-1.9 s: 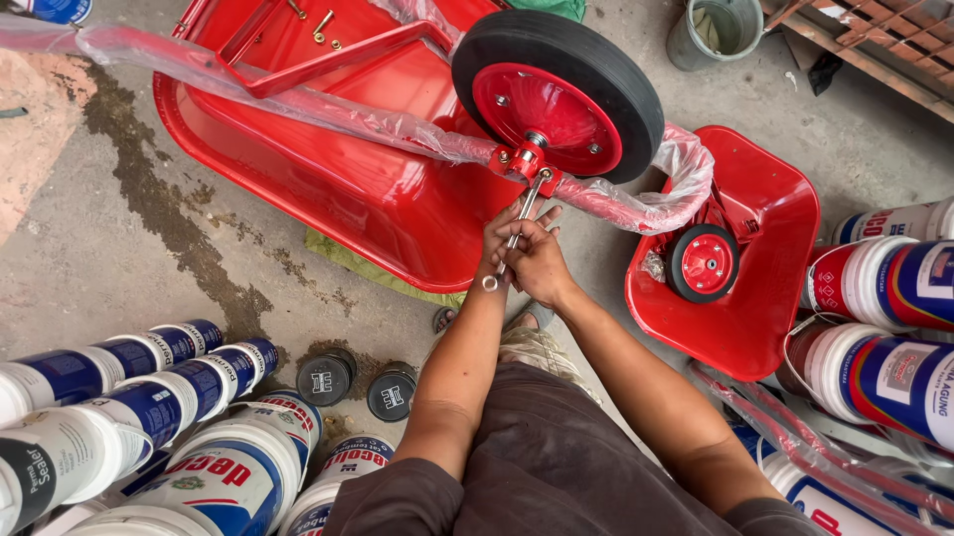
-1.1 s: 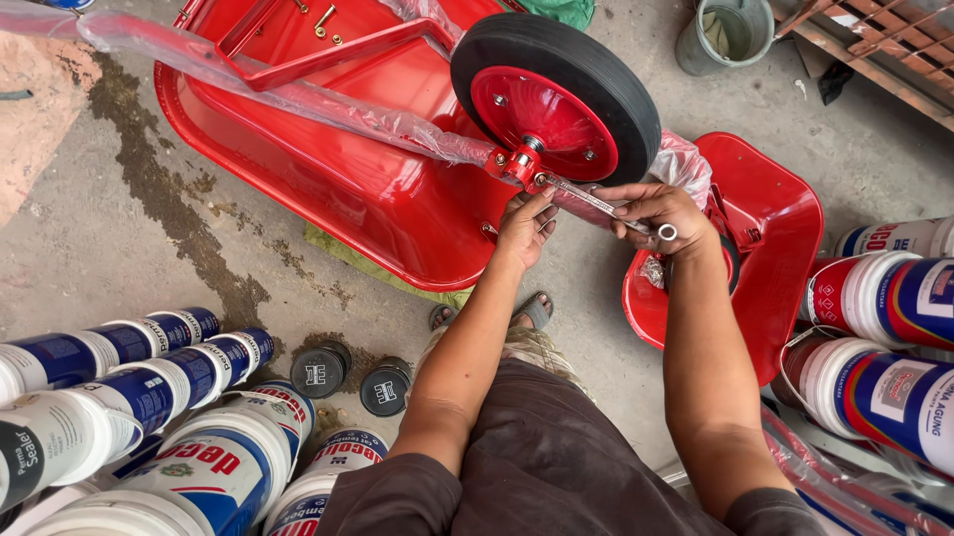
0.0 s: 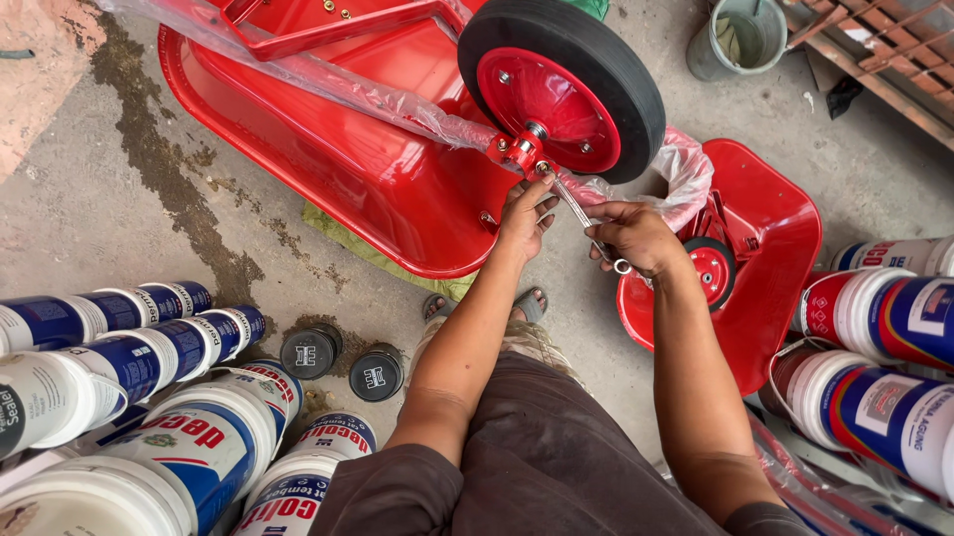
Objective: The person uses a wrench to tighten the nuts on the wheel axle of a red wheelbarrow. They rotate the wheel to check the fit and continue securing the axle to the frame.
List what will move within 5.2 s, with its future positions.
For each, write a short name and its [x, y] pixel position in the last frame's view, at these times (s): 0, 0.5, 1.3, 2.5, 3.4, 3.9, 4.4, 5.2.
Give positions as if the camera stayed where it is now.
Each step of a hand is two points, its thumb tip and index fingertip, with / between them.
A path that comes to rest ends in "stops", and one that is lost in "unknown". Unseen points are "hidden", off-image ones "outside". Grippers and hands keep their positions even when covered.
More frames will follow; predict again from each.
silver ring wrench: [583, 217] [591, 212] [529, 229] [599, 201] [554, 228] [597, 202] [602, 202] [583, 218]
left hand: [557, 174]/[536, 182] [565, 177]/[537, 183] [532, 186]/[524, 191] [560, 165]/[533, 178] [545, 176]/[533, 184] [560, 173]/[537, 178] [569, 162]/[534, 169] [564, 163]/[543, 168]
right hand: [589, 236]/[583, 218] [604, 225]/[597, 209] [529, 220]/[525, 219] [591, 195]/[591, 203] [549, 219]/[540, 226] [589, 195]/[586, 202] [594, 193]/[594, 205] [581, 211]/[576, 217]

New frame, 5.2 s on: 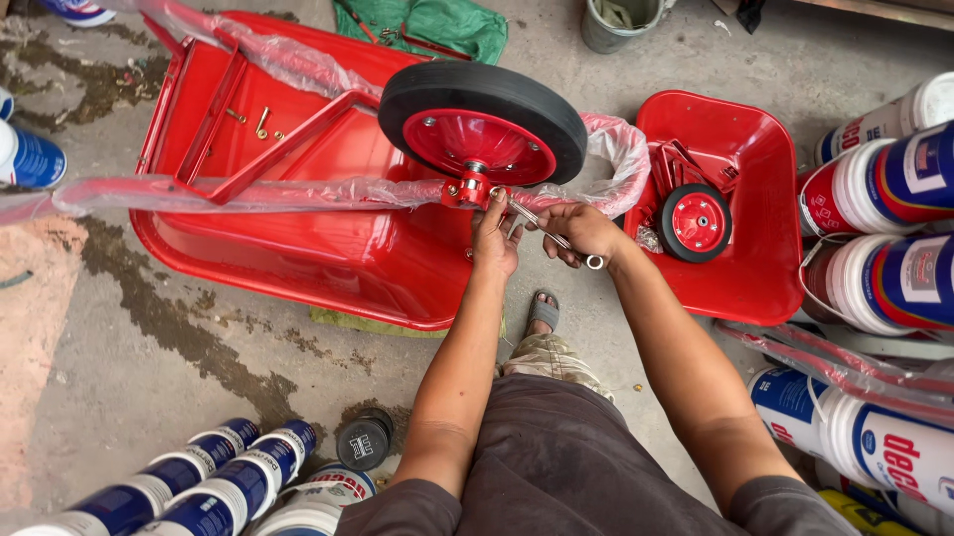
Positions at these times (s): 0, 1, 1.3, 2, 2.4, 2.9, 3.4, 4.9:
silver ring wrench: [544, 228] [537, 237] [509, 253] [537, 226] [546, 214] [556, 200] [550, 221] [541, 235]
right hand: [540, 223]/[538, 229] [536, 233]/[528, 220] [510, 249]/[508, 233] [535, 223]/[524, 211] [545, 211]/[534, 202] [553, 197]/[544, 194] [549, 220]/[533, 210] [541, 234]/[532, 227]

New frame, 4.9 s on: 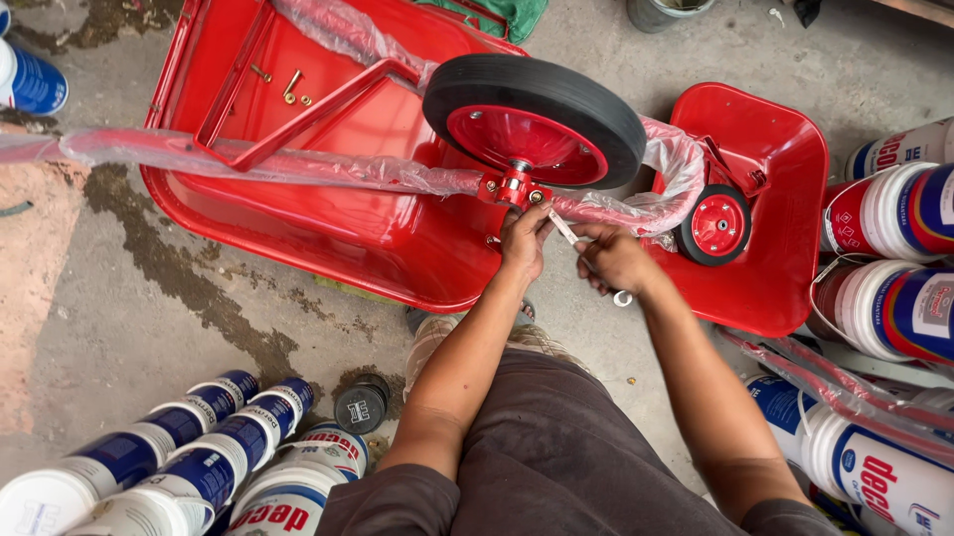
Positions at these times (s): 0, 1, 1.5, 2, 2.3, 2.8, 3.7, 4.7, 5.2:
silver ring wrench: [578, 247] [603, 212] [594, 233] [583, 243] [601, 218] [604, 220] [598, 228] [601, 225] [548, 259]
right hand: [579, 247]/[570, 237] [602, 211]/[590, 210] [594, 231]/[578, 217] [585, 239]/[569, 220] [602, 213]/[581, 205] [602, 216]/[581, 206] [596, 222]/[575, 213] [606, 231]/[587, 217] [548, 270]/[537, 267]

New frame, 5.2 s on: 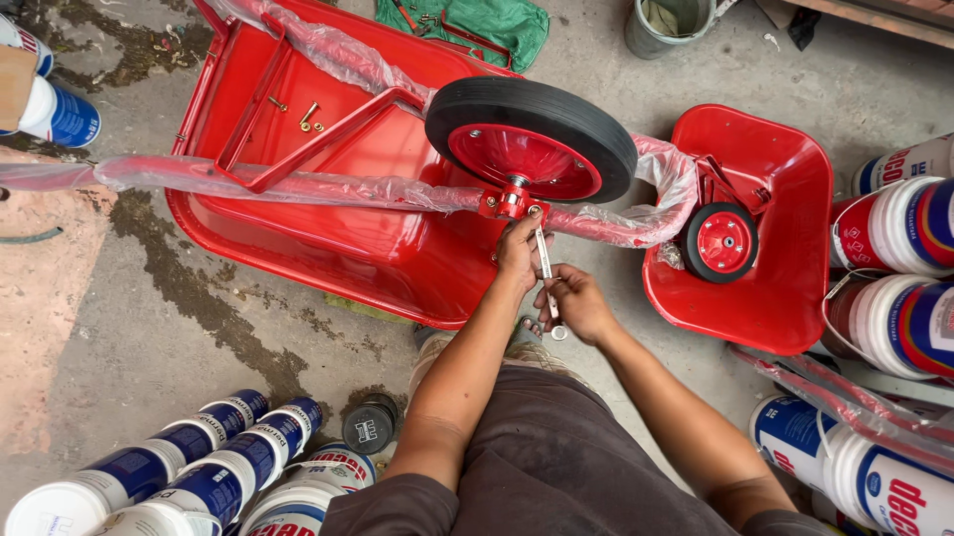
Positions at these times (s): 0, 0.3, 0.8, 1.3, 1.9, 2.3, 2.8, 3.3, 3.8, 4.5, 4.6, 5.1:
silver ring wrench: [547, 272] [583, 256] [597, 223] [602, 222] [556, 267] [553, 267] [558, 265] [598, 222] [598, 229] [602, 237] [594, 242] [560, 266]
right hand: [547, 283]/[536, 280] [592, 265]/[582, 268] [616, 220]/[598, 213] [633, 229]/[625, 220] [559, 290]/[551, 297] [547, 270]/[544, 260] [553, 272]/[550, 268] [599, 224]/[579, 214] [601, 231]/[585, 223] [617, 244]/[597, 229] [611, 253]/[593, 241] [558, 263]/[549, 239]

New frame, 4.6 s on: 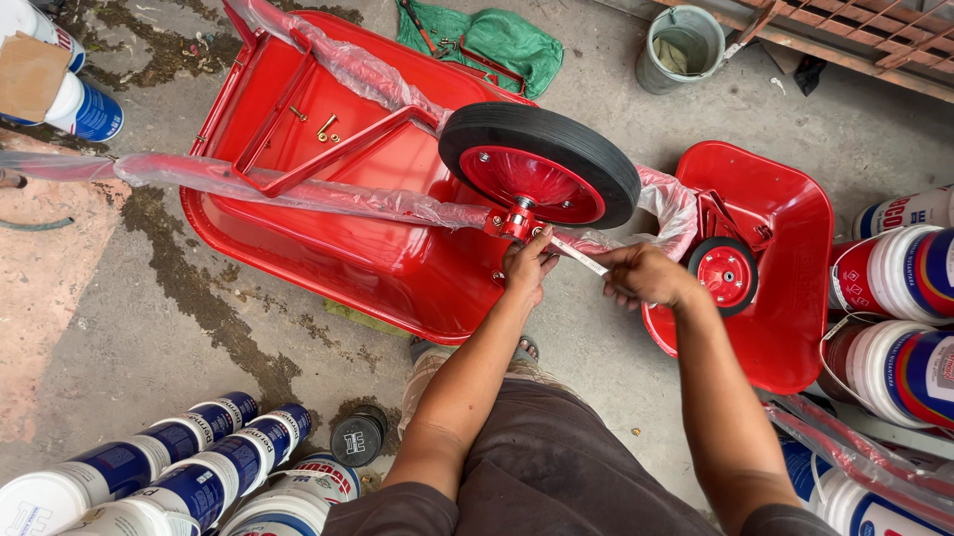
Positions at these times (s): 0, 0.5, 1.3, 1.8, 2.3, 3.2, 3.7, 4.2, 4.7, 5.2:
silver ring wrench: [595, 266] [560, 287] [587, 270] [593, 262] [589, 272] [594, 261] [599, 253] [602, 250] [571, 284] [585, 279]
right hand: [611, 279]/[595, 265] [559, 285]/[552, 261] [580, 264]/[564, 246] [586, 259]/[568, 243] [582, 269]/[566, 249] [590, 253]/[569, 236] [593, 250]/[577, 240] [603, 250]/[584, 240] [576, 287]/[562, 266] [588, 280]/[571, 256]

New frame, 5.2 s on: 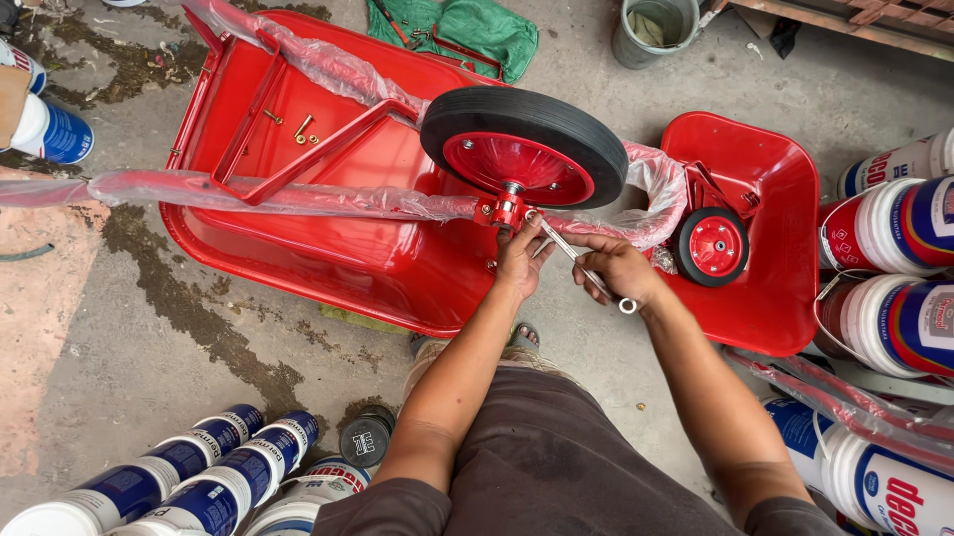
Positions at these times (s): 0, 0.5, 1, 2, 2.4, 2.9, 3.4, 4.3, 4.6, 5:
silver ring wrench: [578, 261] [591, 229] [590, 240] [588, 243] [578, 257] [548, 273] [592, 231] [591, 228] [589, 227] [588, 219]
left hand: [541, 214]/[515, 219] [551, 206]/[514, 214] [548, 205]/[520, 215] [549, 207]/[530, 214] [545, 213]/[528, 221] [538, 218]/[523, 227] [558, 220]/[526, 213] [504, 206]/[520, 217] [517, 196]/[522, 210] [524, 227]/[507, 232]
right hand: [582, 261]/[562, 239] [594, 228]/[577, 222] [602, 242]/[580, 229] [598, 249]/[579, 229] [585, 264]/[573, 239] [551, 284]/[547, 251] [603, 233]/[581, 220] [609, 235]/[577, 225] [568, 232]/[558, 232] [549, 222]/[545, 227]

